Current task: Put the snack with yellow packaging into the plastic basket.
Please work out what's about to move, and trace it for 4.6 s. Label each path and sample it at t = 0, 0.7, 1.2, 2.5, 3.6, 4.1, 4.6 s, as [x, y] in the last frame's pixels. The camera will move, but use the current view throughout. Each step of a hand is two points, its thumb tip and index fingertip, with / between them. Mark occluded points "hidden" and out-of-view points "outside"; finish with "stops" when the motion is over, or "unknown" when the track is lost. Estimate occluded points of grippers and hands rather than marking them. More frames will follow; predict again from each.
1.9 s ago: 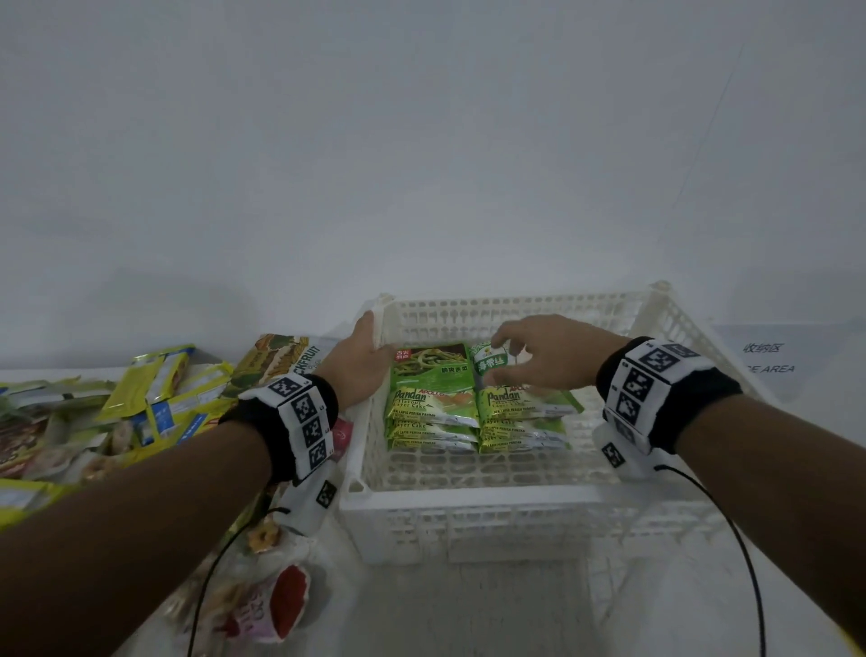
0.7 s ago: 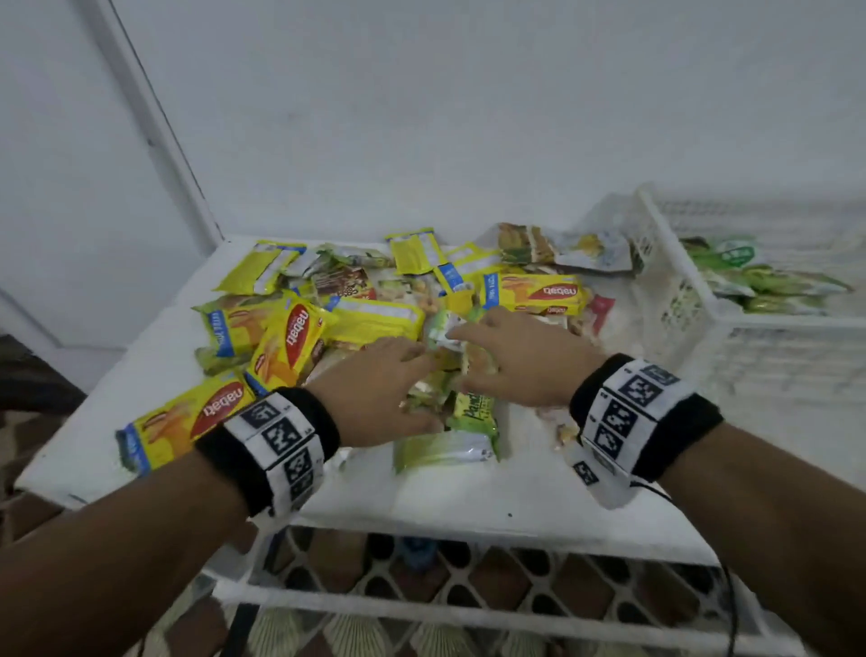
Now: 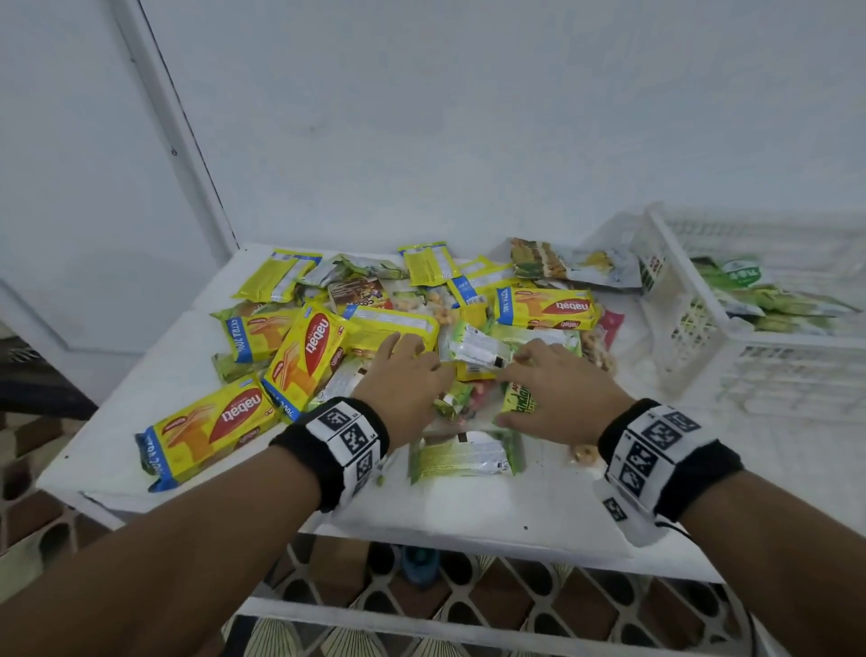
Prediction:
green Apollo Pandan cake packet: [453, 398] [448, 334] [420, 356] [494, 337] [464, 316] [468, 301] [552, 291]
green Apollo Pandan cake packet: [518, 398] [518, 398] [518, 398] [518, 398] [530, 404] [550, 326] [667, 274]
left hand: [435, 404]/[444, 381] [443, 337]/[428, 301] [396, 368]/[394, 342] [490, 341]/[494, 321] [461, 304]/[466, 292] [478, 284]/[476, 286] [550, 284]/[545, 277]
right hand: [493, 418]/[493, 372] [461, 355]/[468, 342] [444, 358]/[442, 331] [515, 334]/[517, 321] [540, 391]/[510, 381] [548, 329]/[535, 306] [674, 284]/[666, 264]

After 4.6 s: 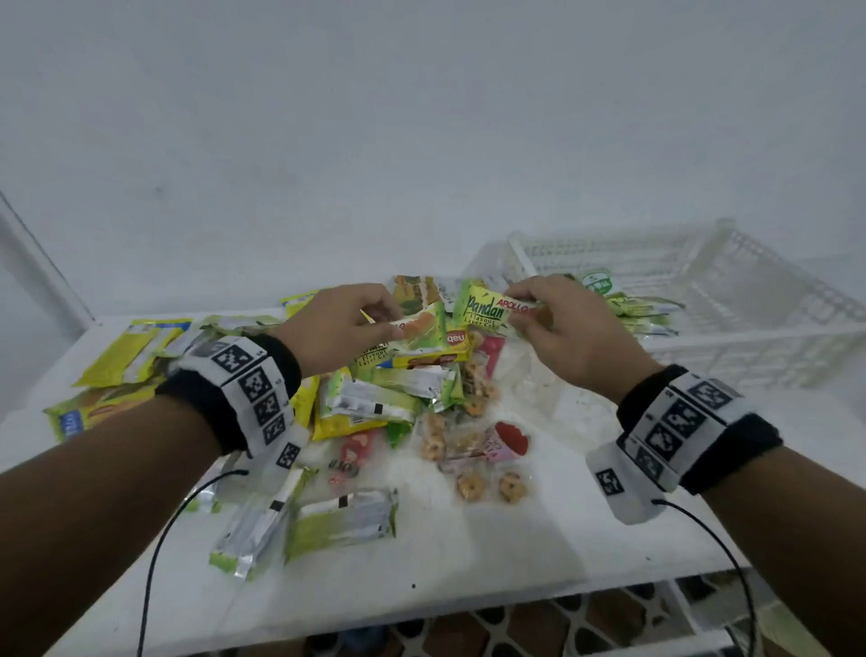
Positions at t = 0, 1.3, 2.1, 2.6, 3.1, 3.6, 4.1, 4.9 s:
green Apollo Pandan cake packet: [406, 335] [545, 247] [567, 243] [561, 249] [555, 251] [573, 240] [599, 235] [655, 295]
green Apollo Pandan cake packet: [492, 310] [601, 305] [597, 340] [600, 348] [578, 354] [588, 354] stops
left hand: [403, 328]/[398, 322] [531, 237]/[528, 241] [548, 240]/[543, 242] [546, 245]/[542, 246] [540, 247]/[534, 247] [557, 236]/[549, 234] [583, 247]/[560, 229] [574, 274]/[521, 253]
right hand: [512, 314]/[505, 295] [602, 294]/[594, 290] [598, 331]/[596, 326] [595, 351]/[616, 322] [581, 339]/[588, 330] [578, 269]/[586, 249] [592, 265]/[585, 235] [642, 318]/[623, 296]

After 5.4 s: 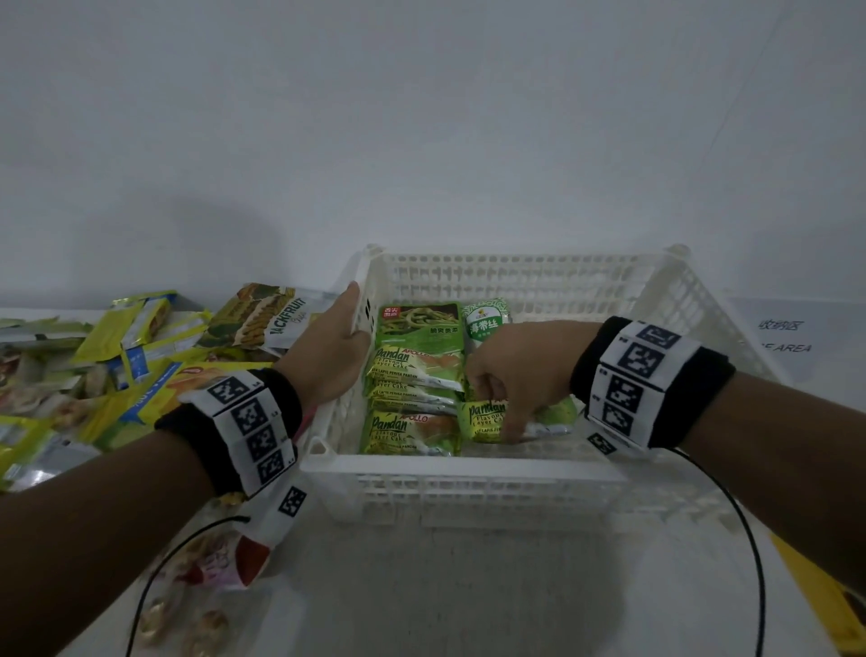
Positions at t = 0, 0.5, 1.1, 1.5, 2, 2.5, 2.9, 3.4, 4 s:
green Apollo Pandan cake packet: [511, 420] [510, 437] [509, 438] [512, 437] [512, 437] hidden hidden hidden hidden
green Apollo Pandan cake packet: outside outside outside outside outside outside outside [29, 581] outside
left hand: [364, 330]/[354, 282] [365, 330]/[353, 282] [365, 329]/[352, 280] [364, 331]/[353, 281] [349, 311]/[324, 271] [145, 398]/[150, 343] outside outside outside
right hand: [503, 442]/[491, 399] [501, 447]/[503, 410] [491, 428]/[511, 407] [446, 408]/[469, 381] [382, 295]/[413, 286] [140, 323]/[195, 292] [10, 513]/[64, 467] outside outside

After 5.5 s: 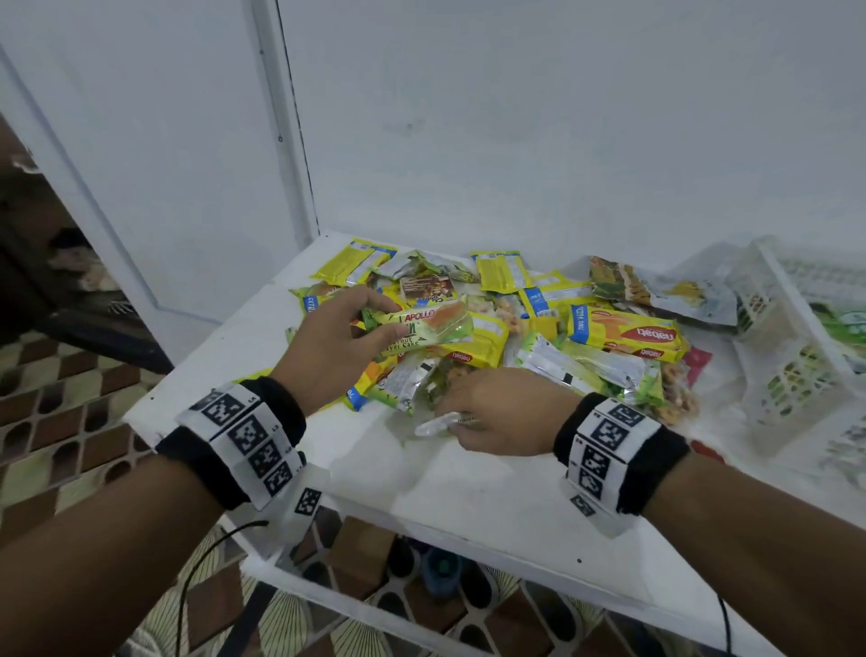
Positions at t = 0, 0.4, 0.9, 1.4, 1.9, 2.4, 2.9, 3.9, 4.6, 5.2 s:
green Apollo Pandan cake packet: [424, 326] [444, 317] [440, 298] [465, 303] [504, 285] [714, 264] [859, 223] [836, 226] [823, 239] [816, 240]
green Apollo Pandan cake packet: [436, 424] [434, 414] [460, 397] [486, 404] [585, 346] outside outside outside [850, 402] [831, 399]
left hand: [407, 322]/[400, 311] [427, 313]/[420, 303] [429, 296]/[419, 285] [450, 297]/[441, 286] [495, 281]/[483, 271] [715, 257]/[698, 249] [859, 215]/[831, 209] [832, 218]/[808, 213] [815, 233]/[795, 225] [809, 235]/[788, 226]
right hand: [460, 429]/[453, 426] [467, 406]/[420, 398] [462, 397]/[453, 369] [484, 418]/[466, 361] [600, 353]/[612, 329] outside outside outside outside/[826, 381] [864, 405]/[818, 379]

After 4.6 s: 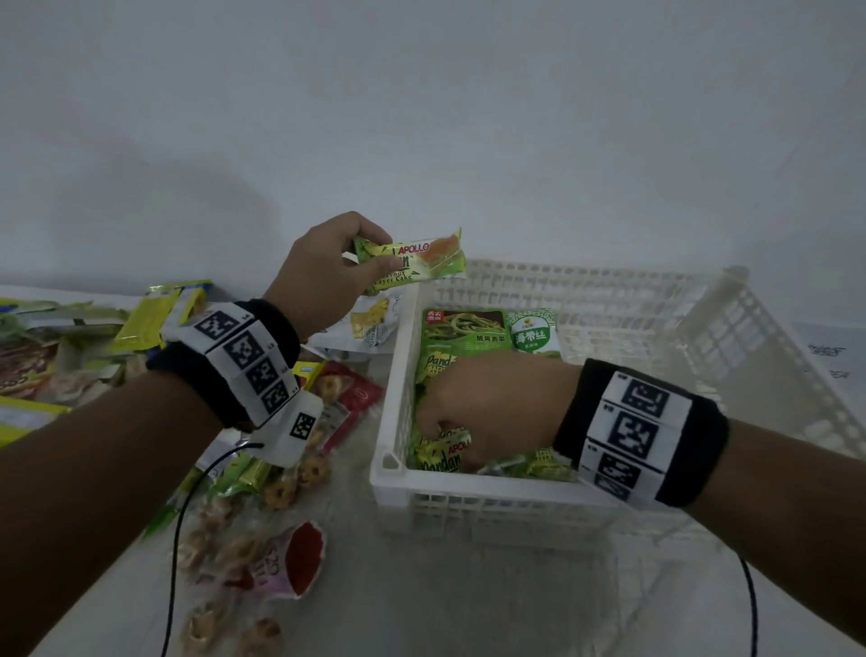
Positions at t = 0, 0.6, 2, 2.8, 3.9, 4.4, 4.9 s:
green Apollo Pandan cake packet: [413, 261] [406, 264] [428, 275] [525, 350] [553, 435] stops
green Apollo Pandan cake packet: [453, 448] [447, 444] [464, 434] stops
left hand: [399, 256]/[387, 246] [393, 259]/[379, 248] [419, 271]/[406, 261] [458, 325]/[427, 268] [423, 339]/[408, 287] stops
right hand: [458, 452]/[429, 429] [465, 451]/[431, 424] [439, 346]/[448, 329] [531, 371]/[522, 334] [571, 464]/[559, 417] [544, 392]/[561, 367] [554, 393]/[545, 359]

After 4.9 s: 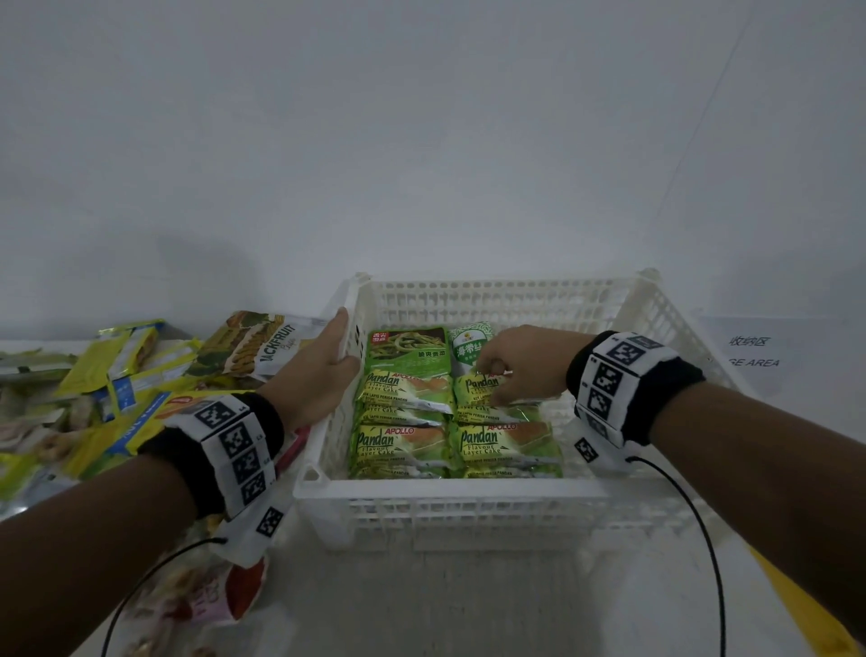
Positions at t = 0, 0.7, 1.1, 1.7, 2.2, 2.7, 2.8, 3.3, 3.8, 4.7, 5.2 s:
green Apollo Pandan cake packet: [490, 390] [489, 397] [487, 399] [491, 396] [481, 408] stops
left hand: [360, 355]/[346, 307] [357, 359]/[345, 310] [357, 358]/[345, 310] [358, 357]/[344, 310] [359, 358]/[344, 309] [357, 355]/[341, 309] [358, 354]/[342, 308] [359, 355]/[341, 309] [359, 354]/[341, 307] [120, 390]/[133, 338] [13, 581]/[59, 519]
right hand: [487, 399]/[481, 369] [485, 421]/[485, 382] [495, 417]/[477, 381] [460, 420]/[465, 381] [442, 399]/[454, 375] [404, 404]/[407, 370] [406, 411]/[403, 376] [393, 418]/[399, 375] [375, 413]/[386, 356] [110, 331]/[172, 294] [68, 552]/[106, 493]

